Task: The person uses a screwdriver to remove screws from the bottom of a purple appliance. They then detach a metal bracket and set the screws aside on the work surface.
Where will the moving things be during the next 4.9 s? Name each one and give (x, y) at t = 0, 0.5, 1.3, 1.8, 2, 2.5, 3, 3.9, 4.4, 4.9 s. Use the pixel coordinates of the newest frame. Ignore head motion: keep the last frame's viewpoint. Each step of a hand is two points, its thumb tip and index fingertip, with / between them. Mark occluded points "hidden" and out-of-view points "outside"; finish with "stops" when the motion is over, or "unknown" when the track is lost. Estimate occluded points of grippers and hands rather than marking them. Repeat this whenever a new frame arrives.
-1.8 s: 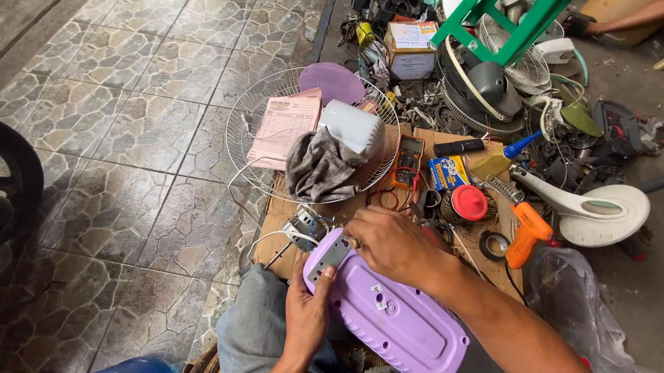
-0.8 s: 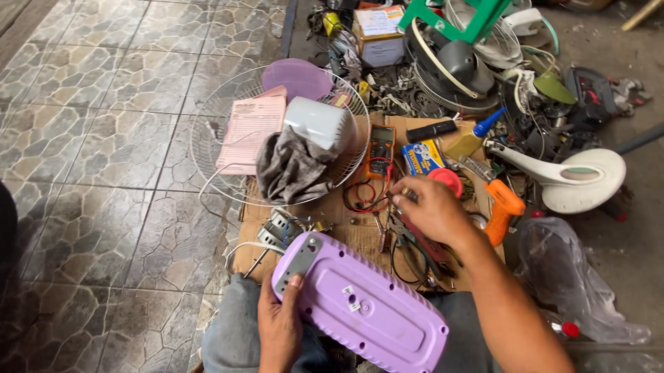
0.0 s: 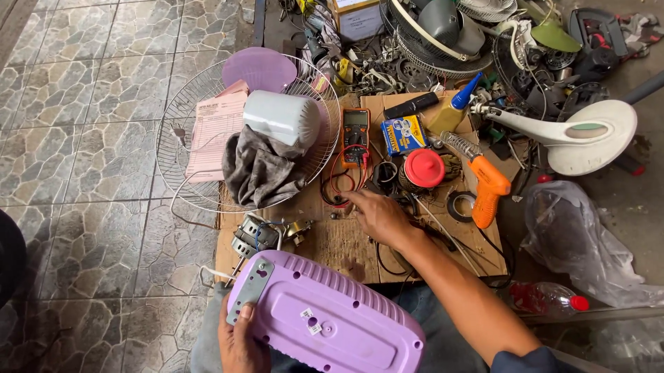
purple plastic fan base: (325, 319) (325, 320) (330, 320) (331, 319) (329, 320) (330, 317) (331, 317) (312, 317) (297, 289) (322, 292)
small screwdriver: (353, 210) (320, 228) (366, 200) (352, 209) (344, 207) (338, 200) (337, 197) (396, 213) (441, 237) (497, 285)
left hand: (248, 307)/(245, 287) (248, 313)/(245, 292) (254, 311)/(252, 290) (256, 310)/(253, 289) (254, 310)/(251, 289) (255, 309)/(253, 287) (259, 306)/(257, 287) (232, 297)/(233, 279) (211, 256)/(211, 263) (244, 269)/(251, 266)
right hand: (361, 218)/(345, 196) (323, 233)/(312, 220) (355, 207)/(350, 202) (345, 214)/(344, 216) (339, 209)/(337, 207) (347, 191)/(344, 195) (340, 200)/(339, 188) (387, 220)/(383, 214) (430, 247)/(430, 246) (450, 274)/(452, 278)

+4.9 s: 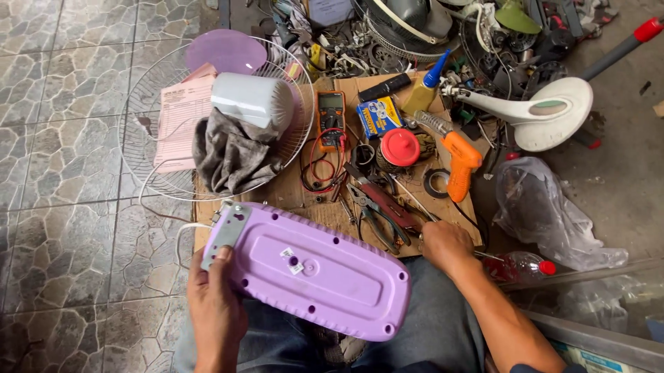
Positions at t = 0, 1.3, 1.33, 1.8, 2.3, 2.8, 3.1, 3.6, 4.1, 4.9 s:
purple plastic fan base: (306, 269) (327, 268) (324, 265) (320, 261) (323, 260) (307, 275) (307, 277) (309, 268) (307, 268) (306, 261)
small screwdriver: (472, 252) (397, 218) (400, 219) (407, 227) (410, 222) (254, 248) (217, 253) (203, 255) (218, 253) (215, 241)
left hand: (225, 252)/(231, 249) (241, 257)/(243, 248) (234, 256)/(237, 247) (224, 249)/(223, 236) (233, 253)/(235, 239) (242, 257)/(244, 239) (240, 256)/(241, 236) (252, 259)/(247, 253) (255, 255)/(242, 239) (251, 252)/(239, 232)
right hand: (429, 245)/(431, 250) (379, 221)/(373, 221) (383, 226)/(378, 224) (386, 226)/(381, 222) (391, 222)/(388, 211) (241, 266)/(230, 264) (218, 273)/(211, 278) (226, 260)/(223, 262) (231, 261)/(236, 254) (201, 260)/(210, 239)

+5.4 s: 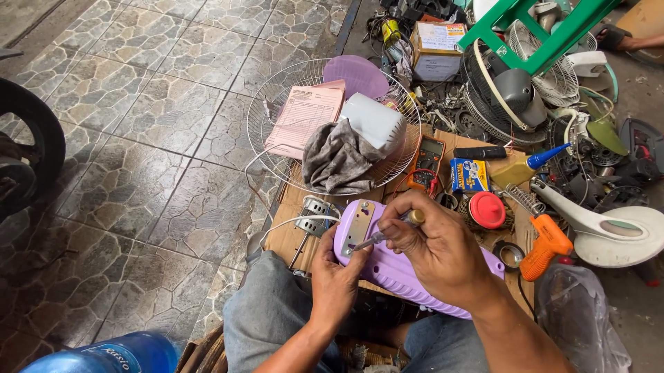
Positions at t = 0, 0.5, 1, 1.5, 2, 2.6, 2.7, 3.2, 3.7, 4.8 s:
purple plastic fan base: (409, 267) (409, 271) (418, 252) (367, 252) (395, 276) (399, 279) (399, 278) (413, 280) (407, 286) (423, 269)
small screwdriver: (388, 231) (384, 229) (353, 253) hidden hidden (372, 237) (373, 240) (379, 251) (374, 254) (418, 204)
right hand: (387, 227)/(385, 226) (379, 225)/(380, 224) (360, 263)/(347, 245) (359, 255)/(363, 234) (360, 253)/(366, 229) (370, 253)/(376, 233) (380, 262)/(381, 249) (388, 261)/(400, 249) (375, 274)/(399, 267) (424, 205)/(430, 200)

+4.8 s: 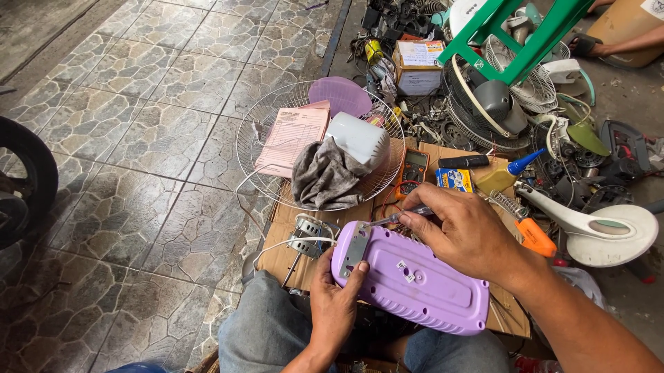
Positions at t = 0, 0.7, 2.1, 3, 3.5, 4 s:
right hand: (404, 217)/(410, 213) (390, 215)/(398, 204) (382, 216)/(395, 199) (392, 218)/(420, 215) (395, 225)/(398, 207) (394, 230)/(417, 227)

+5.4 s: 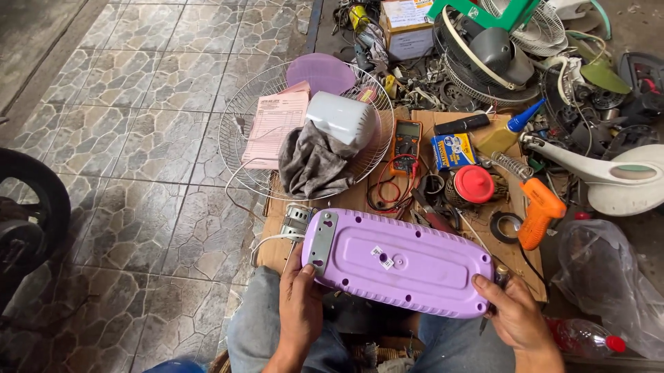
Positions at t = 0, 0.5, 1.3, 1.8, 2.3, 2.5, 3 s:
purple plastic fan base: (397, 263) (390, 264) (350, 318) (352, 322) stops
small screwdriver: (495, 292) (494, 297) (535, 278) (412, 246) (432, 258) (415, 237) (411, 216)
left hand: (310, 266)/(316, 240) (326, 258)/(314, 239) (283, 302)/(281, 285) (288, 307)/(281, 280) (286, 307)/(280, 284) stops
right hand: (476, 278)/(463, 258) (472, 281)/(464, 274) (503, 263)/(494, 258) (405, 252)/(406, 238) (423, 260)/(436, 254) (411, 238)/(414, 225) (415, 219)/(414, 205)

